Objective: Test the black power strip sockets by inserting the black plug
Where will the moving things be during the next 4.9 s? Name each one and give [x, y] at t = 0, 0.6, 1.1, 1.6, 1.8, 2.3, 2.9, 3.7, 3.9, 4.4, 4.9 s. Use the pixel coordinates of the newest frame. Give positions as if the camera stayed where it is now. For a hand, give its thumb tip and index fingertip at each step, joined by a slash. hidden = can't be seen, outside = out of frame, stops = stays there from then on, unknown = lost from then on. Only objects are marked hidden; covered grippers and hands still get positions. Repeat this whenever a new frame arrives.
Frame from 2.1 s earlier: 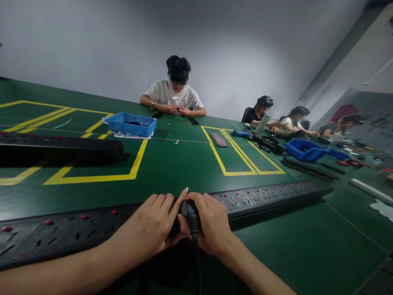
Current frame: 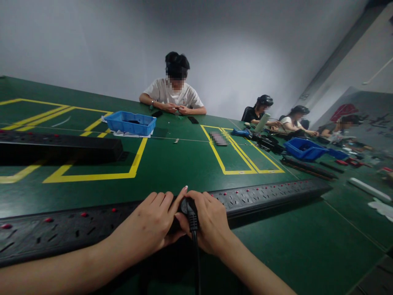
right hand: [188, 216]/[186, 196] [182, 215]/[186, 196] [182, 215]/[186, 196] [183, 213]/[185, 198] [183, 215]/[184, 198] stops

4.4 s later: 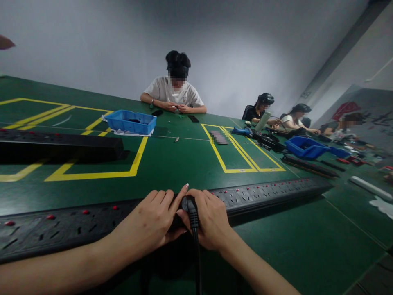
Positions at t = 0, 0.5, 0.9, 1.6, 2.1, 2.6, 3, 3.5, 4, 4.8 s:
black plug with cord: [189, 206] [189, 205] [189, 206] [189, 205] [189, 205] [188, 205] [212, 196] [212, 197] [208, 203] [207, 204]
left hand: [183, 221]/[188, 189] [182, 222]/[187, 190] [183, 221]/[189, 189] [182, 221]/[188, 189] [182, 221]/[189, 188] [182, 220]/[188, 187] [183, 223]/[188, 188] [183, 225]/[188, 188] [184, 224]/[188, 188] [202, 221]/[202, 187]
right hand: [181, 213]/[185, 196] [181, 213]/[185, 196] [181, 213]/[185, 196] [183, 214]/[185, 196] [183, 212]/[185, 196] [182, 212]/[187, 194] [205, 197]/[208, 184] [206, 199]/[207, 192] [201, 204]/[205, 201] [202, 199]/[204, 196]

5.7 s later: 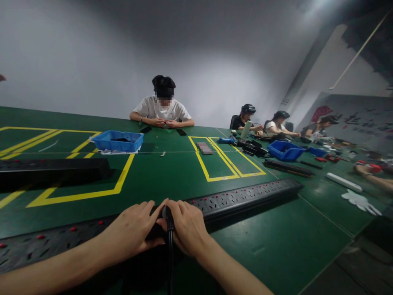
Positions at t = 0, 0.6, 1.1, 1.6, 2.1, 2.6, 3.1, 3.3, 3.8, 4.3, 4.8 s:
left hand: [161, 232]/[165, 206] [162, 228]/[166, 201] stops

